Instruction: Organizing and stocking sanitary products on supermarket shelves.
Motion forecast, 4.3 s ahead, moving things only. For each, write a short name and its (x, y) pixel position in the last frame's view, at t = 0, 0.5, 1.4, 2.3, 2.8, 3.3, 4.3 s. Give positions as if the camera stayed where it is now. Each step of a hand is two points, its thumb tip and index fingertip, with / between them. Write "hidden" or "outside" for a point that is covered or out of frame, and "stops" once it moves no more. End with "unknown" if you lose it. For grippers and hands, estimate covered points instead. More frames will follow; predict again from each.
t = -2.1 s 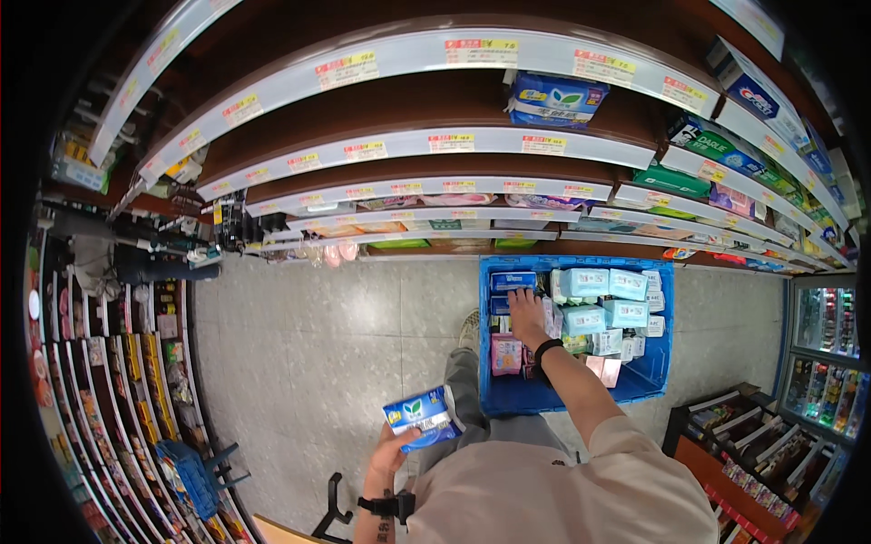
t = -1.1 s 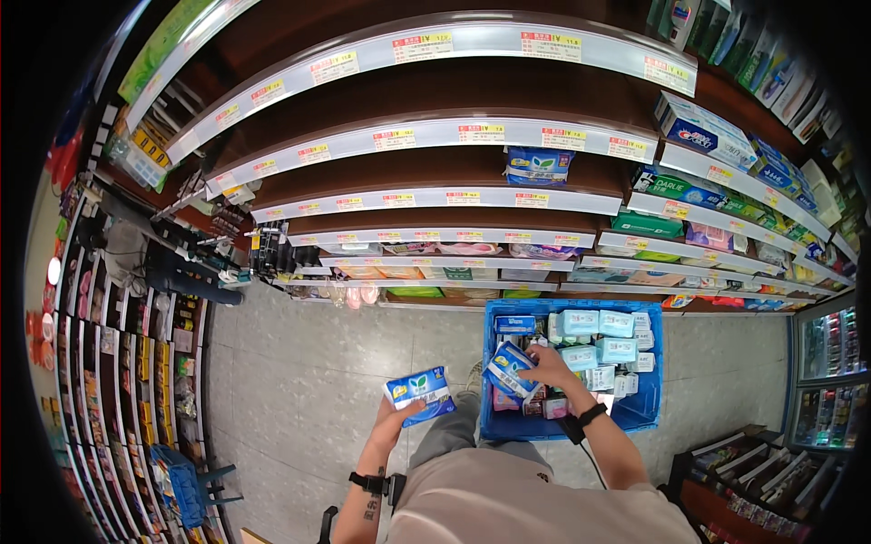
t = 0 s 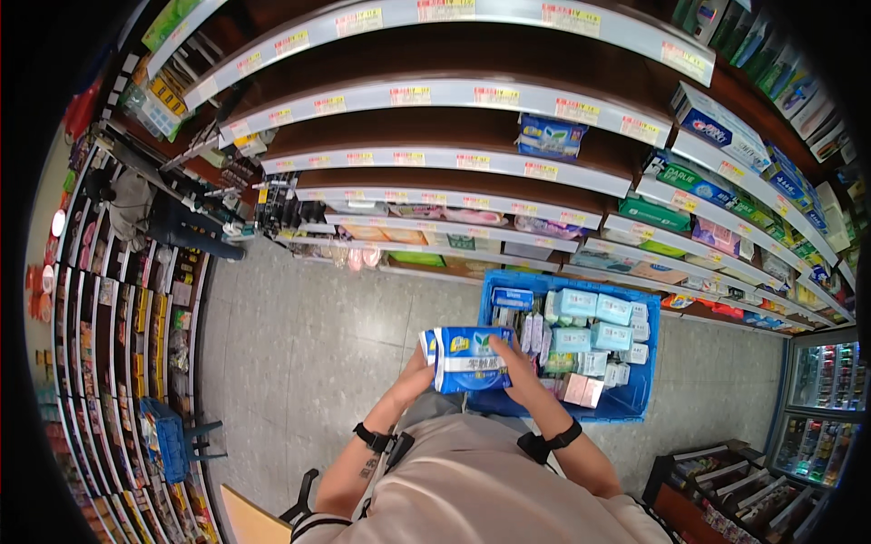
blue sanitary pad pack: (430, 348) (439, 360) (456, 383) (459, 389) (466, 394) (465, 381) (463, 357)
blue sanitary pad pack: (474, 359) (474, 360) (462, 346) (468, 362) (469, 368) (470, 371) (424, 367)
left hand: (447, 358)/(441, 334) (442, 344)/(438, 317) (431, 326)/(458, 341) (434, 344)/(455, 350) (455, 372)/(444, 350) (457, 378)/(443, 344) (407, 373)/(420, 353)
right hand: (494, 339)/(489, 331) (503, 334)/(495, 325) (499, 338)/(486, 344) (486, 363)/(485, 346) (485, 373)/(489, 347) (489, 373)/(500, 334) (489, 353)/(480, 348)

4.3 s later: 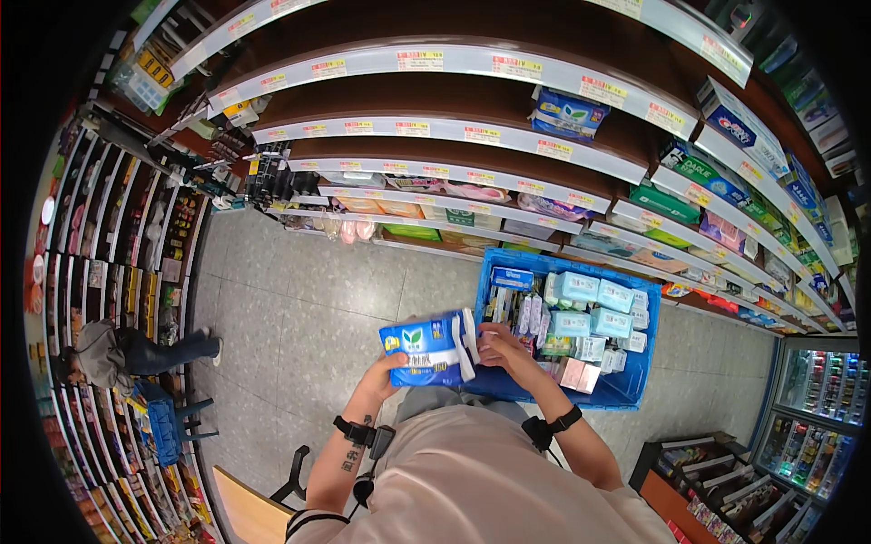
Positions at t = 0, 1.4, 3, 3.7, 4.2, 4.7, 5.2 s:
blue sanitary pad pack: (463, 340) (487, 123) hidden hidden hidden hidden hidden
blue sanitary pad pack: (422, 351) (449, 109) (495, 88) (495, 88) (495, 88) (495, 88) hidden
blue sanitary pad pack: (512, 277) (512, 277) (512, 277) (506, 282) (511, 285) (500, 331) (469, 102)
left hand: (404, 356)/(417, 334) (424, 72)/(437, 81) (393, 211)/(384, 192) (360, 439)/(353, 436) (410, 333)/(403, 316) (484, 355)/(491, 287) (466, 126)/(443, 83)
right hand: (489, 336)/(480, 330) (562, 347)/(555, 343) (518, 338)/(522, 332) (513, 301)/(516, 299) (530, 312)/(522, 299) (539, 362)/(557, 312) (589, 396)/(601, 381)

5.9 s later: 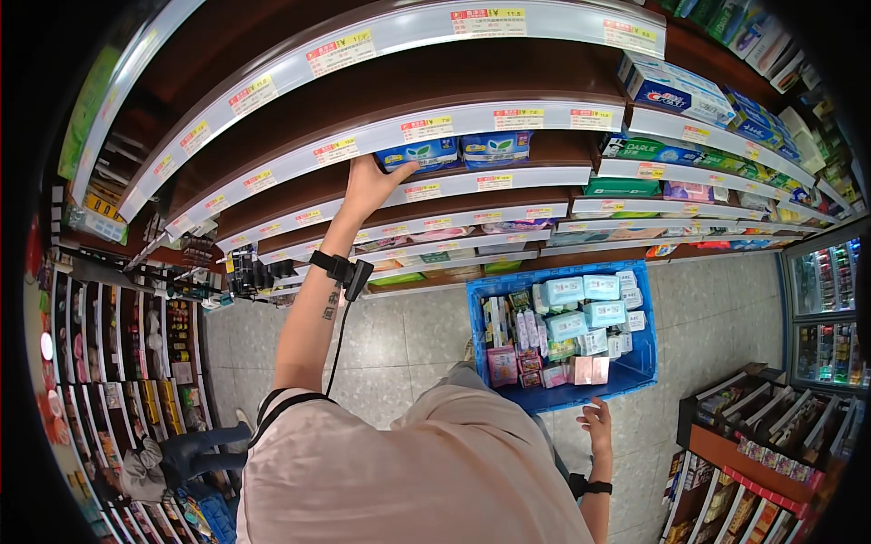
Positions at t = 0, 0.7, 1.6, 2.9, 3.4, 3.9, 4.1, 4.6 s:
left hand: (416, 164)/(395, 141) (420, 183)/(406, 154) (396, 459)/(395, 461) (399, 502)/(403, 506) (393, 511)/(391, 510) (402, 511)/(400, 509) (390, 505)/(389, 504) (381, 497)/(384, 499)
right hand: (587, 410)/(592, 400) (578, 407)/(584, 398) (567, 401)/(579, 401) (542, 490)/(550, 494) (527, 487)/(535, 489) (510, 502)/(513, 495) outside unknown

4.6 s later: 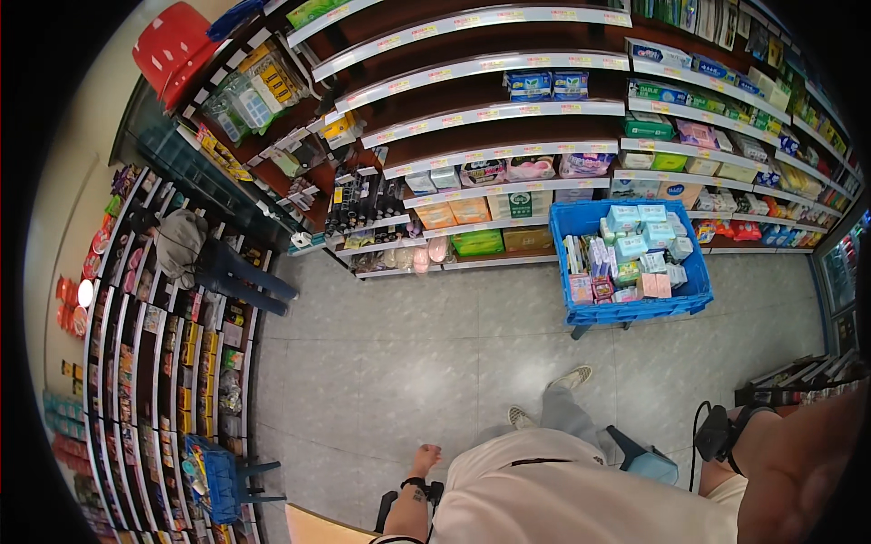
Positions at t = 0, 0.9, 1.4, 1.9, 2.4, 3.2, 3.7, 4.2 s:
left hand: (435, 444)/(438, 449) (437, 442)/(439, 446) (437, 437)/(439, 441) (441, 432)/(445, 438) (442, 438)/(444, 443) (444, 421)/(444, 425) (452, 428)/(453, 431) (471, 388)/(472, 391)
right hand: (653, 539)/outside (723, 450)/(733, 457) outside/(630, 448) (609, 347)/(615, 347) (617, 445)/(621, 449) (598, 427)/(604, 430) (602, 433)/(605, 435) (619, 392)/(623, 395)

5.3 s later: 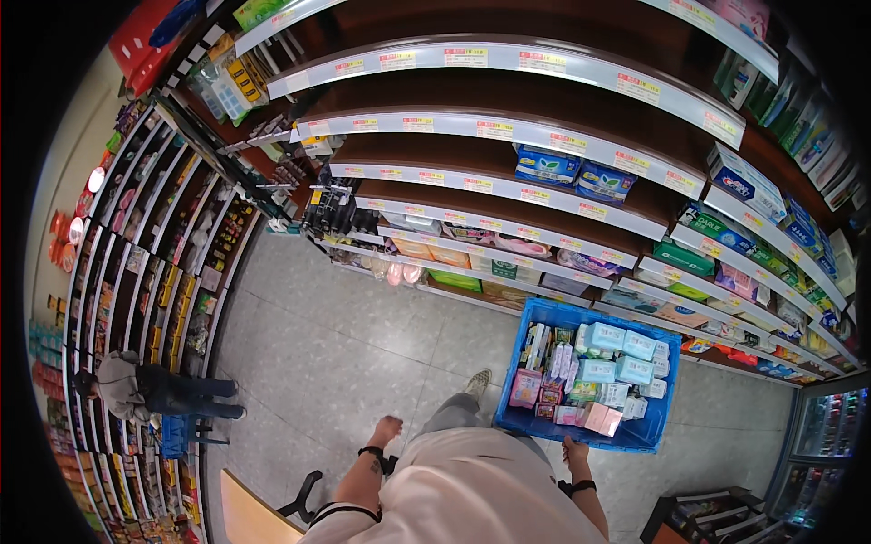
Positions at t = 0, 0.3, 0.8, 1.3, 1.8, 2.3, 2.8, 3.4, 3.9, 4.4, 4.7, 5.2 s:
left hand: (402, 423)/(401, 426) (406, 394)/(405, 396) (376, 430)/(377, 430) (394, 405)/(396, 405) (392, 407)/(394, 408) (392, 411)/(393, 411) (391, 415)/(392, 416) (391, 415)/(392, 416) (392, 416)/(392, 417) (393, 416)/(393, 417) (392, 416)/(393, 417) (381, 425)/(382, 426)
right hand: (565, 435)/(563, 446) (565, 438)/(563, 448) (561, 436)/(558, 447) (560, 436)/(557, 446) (561, 436)/(558, 446) (561, 436)/(558, 447) (562, 438)/(560, 448) (563, 438)/(562, 448) (563, 438)/(561, 448) (563, 437)/(561, 447) (558, 442)/(563, 450) (582, 417)/(624, 413)

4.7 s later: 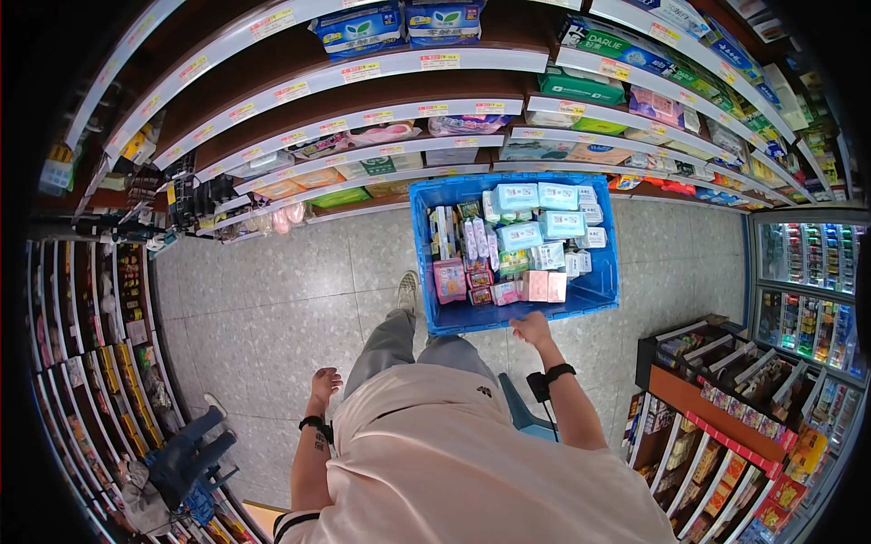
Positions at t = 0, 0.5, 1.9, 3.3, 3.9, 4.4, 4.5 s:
pink sanitary product box: (557, 287) (554, 280) (498, 289) (384, 344) (421, 306) (451, 310) (450, 305)
pink sanitary product box: (538, 286) (535, 282) (464, 282) (375, 249) (385, 243) (396, 267) (391, 278)
left hand: (334, 369)/(336, 370) (329, 383)/(330, 383) (404, 341)/(385, 257) (334, 276)/(415, 242) (353, 261)/(417, 240) (388, 274)/(413, 253) (400, 298)/(387, 242)
right hand: (508, 324)/(517, 331) (523, 288)/(568, 271) (510, 296)/(483, 251) (425, 346)/(425, 274) (439, 330)/(453, 257) (472, 308)/(444, 249) (480, 308)/(444, 254)

